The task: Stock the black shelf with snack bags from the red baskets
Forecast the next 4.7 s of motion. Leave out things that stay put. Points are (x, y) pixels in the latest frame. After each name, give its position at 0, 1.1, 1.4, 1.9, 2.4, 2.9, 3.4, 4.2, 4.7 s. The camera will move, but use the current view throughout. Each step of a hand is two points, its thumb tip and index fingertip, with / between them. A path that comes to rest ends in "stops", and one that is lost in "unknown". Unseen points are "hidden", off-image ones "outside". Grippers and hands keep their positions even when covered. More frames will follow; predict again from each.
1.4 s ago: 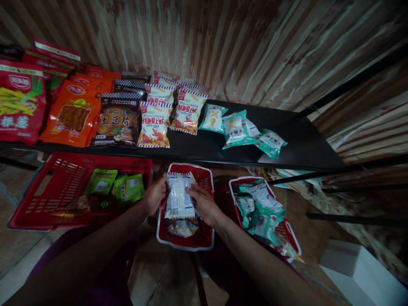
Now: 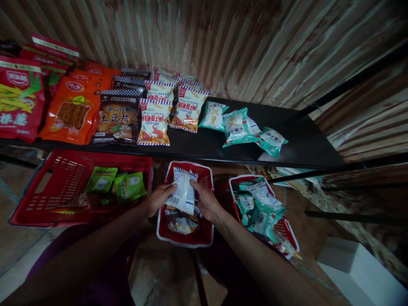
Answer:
white shrimp snack bag with striped edges: (183, 191) (176, 181) (176, 181) (177, 183) (180, 186) (180, 188) (183, 188) (186, 195) (196, 191)
left hand: (178, 186)/(180, 192) (172, 179)/(175, 183) (173, 180)/(176, 183) (176, 184)/(178, 187) unknown
right hand: (191, 181)/(188, 183) (184, 197)/(185, 186) (185, 196)/(186, 182) (188, 198)/(188, 176) (186, 195)/(179, 183) (186, 199)/(181, 192) (193, 202)/(187, 191) (194, 217)/(187, 210) (201, 213)/(193, 200)

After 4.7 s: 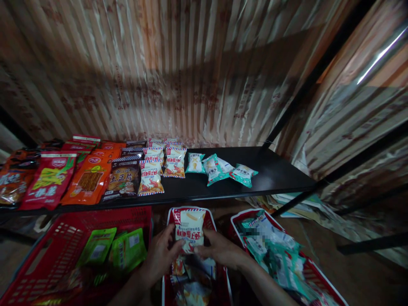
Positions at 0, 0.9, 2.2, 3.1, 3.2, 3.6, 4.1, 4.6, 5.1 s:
white shrimp snack bag with striped edges: (189, 231) (178, 167) (173, 167) (172, 170) stops
white shrimp snack bag with striped edges: (194, 295) (194, 295) (194, 295) (194, 295) (194, 295) (183, 293) (180, 281) (185, 253) (180, 255)
left hand: (181, 240)/(179, 230) (175, 182)/(168, 166) (174, 183)/(172, 168) (164, 280)/(170, 270) (157, 275)/(162, 266) (167, 262)/(174, 255) (166, 257)/(171, 250) (174, 240)/(182, 246) (174, 249)/(179, 241)
right hand: (192, 249)/(187, 241) (178, 178)/(178, 176) (179, 174)/(182, 166) (203, 283)/(199, 276) (202, 287)/(198, 281) (191, 298)/(182, 286) (189, 282)/(186, 279) (189, 247)/(189, 246) (187, 234)/(187, 228)

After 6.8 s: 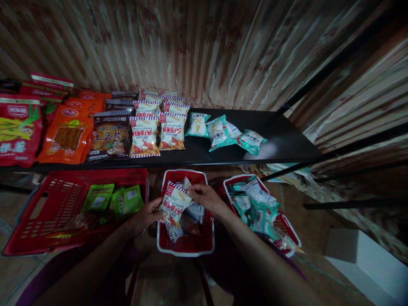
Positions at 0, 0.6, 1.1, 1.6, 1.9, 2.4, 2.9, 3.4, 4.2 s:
white shrimp snack bag with striped edges: (174, 205) (177, 205) (176, 210) (166, 203) (162, 194) (162, 194) (161, 197) (166, 198) (166, 198)
left hand: (168, 214)/(172, 204) (171, 217)/(174, 204) (168, 207)/(172, 203) (163, 198)/(166, 196) (160, 192)/(162, 191) (159, 190)/(161, 190) (152, 187)/(157, 195) (150, 188)/(155, 193) (156, 193)/(162, 194)
right hand: (187, 193)/(186, 194) (191, 184)/(189, 187) (184, 186)/(183, 189) (190, 185)/(188, 187) (176, 218)/(178, 214) (169, 211)/(173, 208) (168, 216)/(173, 211) (169, 216)/(173, 214) (167, 214)/(171, 217)

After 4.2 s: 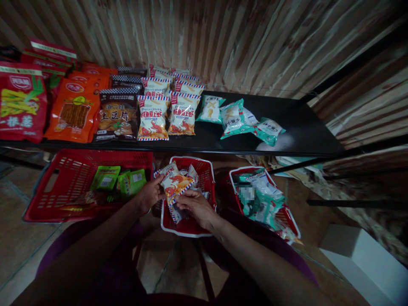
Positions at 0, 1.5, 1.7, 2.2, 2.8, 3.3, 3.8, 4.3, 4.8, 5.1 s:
white shrimp snack bag with striped edges: (174, 183) (167, 186) (165, 186) (167, 189) (167, 196) (171, 200) (174, 198) (176, 201) (175, 197) (174, 194)
left hand: (163, 177)/(168, 179) (166, 190)/(162, 175) (167, 185)/(164, 175) (166, 175)/(171, 180) (164, 182)/(174, 182) (170, 183)/(178, 187) (171, 183)/(176, 184) (170, 181)/(175, 184) (166, 176)/(171, 179) (162, 174)/(168, 177)
right hand: (175, 198)/(178, 201) (176, 200)/(177, 203) (175, 203)/(174, 204) (171, 210)/(168, 212) (186, 184)/(185, 178) (185, 181)/(188, 186) (185, 182)/(187, 185) (186, 180)/(187, 183) (180, 183)/(182, 183) (175, 190)/(176, 184)

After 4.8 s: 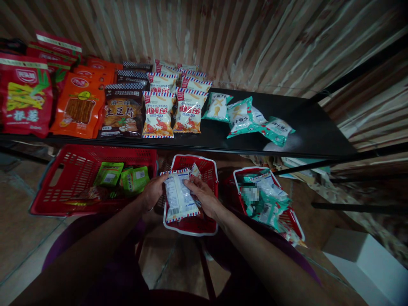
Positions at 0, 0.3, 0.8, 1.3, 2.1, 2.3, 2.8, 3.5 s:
white shrimp snack bag with striped edges: (179, 196) (178, 192) (178, 190) (177, 183) (175, 178) (177, 179) (176, 189) (174, 191)
left hand: (170, 174)/(175, 177) (167, 172)/(172, 175) (167, 170)/(172, 176) (175, 182)/(175, 178) (173, 179)/(172, 175) (168, 173)/(166, 168) (167, 173)/(167, 175) (171, 180)/(171, 184)
right hand: (185, 181)/(186, 181) (180, 189)/(181, 183) (181, 188)/(181, 183) (183, 186)/(187, 179) (185, 188)/(185, 180) (186, 189)/(184, 182) (192, 196)/(185, 187) (181, 209)/(174, 190)

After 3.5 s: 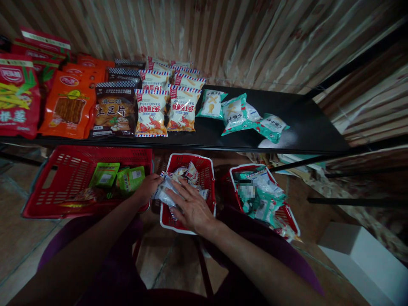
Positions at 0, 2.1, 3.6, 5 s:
white shrimp snack bag with striped edges: (168, 190) (172, 190) (189, 117) (189, 115)
left hand: (166, 179)/(166, 184) (171, 177)/(170, 176) (181, 136)/(183, 118) (181, 142)/(192, 125)
right hand: (175, 209)/(168, 190) (172, 198)/(174, 188) (190, 132)/(196, 115) (201, 124)/(208, 109)

